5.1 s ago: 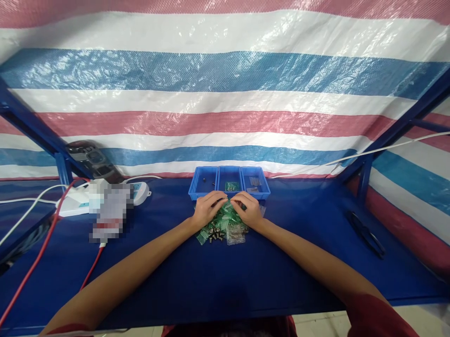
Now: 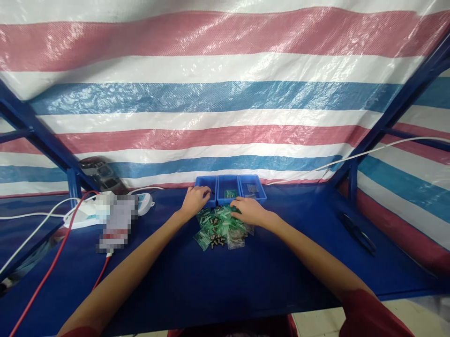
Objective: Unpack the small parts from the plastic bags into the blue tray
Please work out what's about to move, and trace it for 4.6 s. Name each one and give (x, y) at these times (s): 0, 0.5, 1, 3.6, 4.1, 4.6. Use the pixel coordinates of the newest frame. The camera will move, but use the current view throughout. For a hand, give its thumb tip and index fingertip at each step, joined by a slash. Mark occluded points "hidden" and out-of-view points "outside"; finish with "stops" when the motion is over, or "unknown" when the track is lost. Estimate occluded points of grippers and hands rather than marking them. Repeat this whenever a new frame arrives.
small green plastic bag: hidden (230, 210) (234, 205) (235, 202) (233, 201) (232, 199)
left hand: (209, 193)/(211, 193) (214, 192)/(218, 191) (226, 207)/(229, 199) (229, 206)/(230, 205) stops
right hand: (232, 213)/(231, 208) (231, 214)/(234, 208) (236, 202)/(236, 203) unknown

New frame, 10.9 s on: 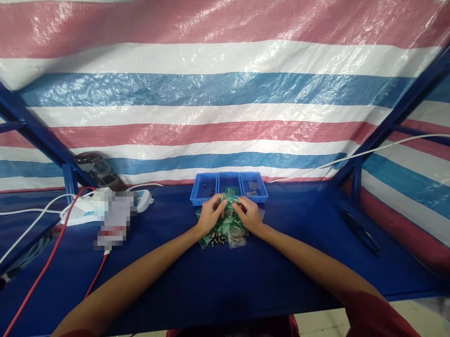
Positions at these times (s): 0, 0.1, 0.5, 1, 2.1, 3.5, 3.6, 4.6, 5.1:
right hand: (235, 204)/(238, 211) (235, 204)/(238, 211) (235, 204)/(238, 212) (235, 204)/(238, 212) (235, 204)/(238, 212) (240, 204)/(239, 204) (241, 204)/(240, 204) (239, 204)/(237, 201) (236, 205)/(240, 214)

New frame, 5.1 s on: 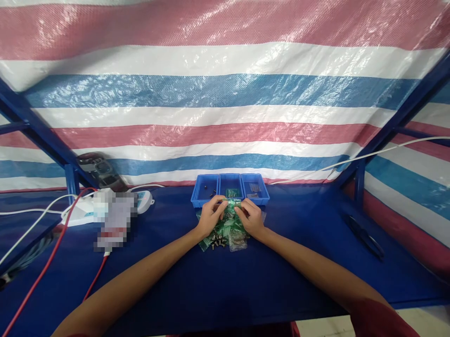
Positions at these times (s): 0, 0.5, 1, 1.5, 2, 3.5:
small green plastic bag: (233, 203) (233, 199) (235, 198) (230, 191) stops
small green plastic bag: hidden hidden hidden (239, 217) (238, 215) (233, 202)
right hand: (238, 207)/(241, 216) (238, 207)/(242, 214) (239, 205)/(245, 214) (235, 209)/(238, 209) (241, 224)/(244, 222) (239, 205)/(238, 207)

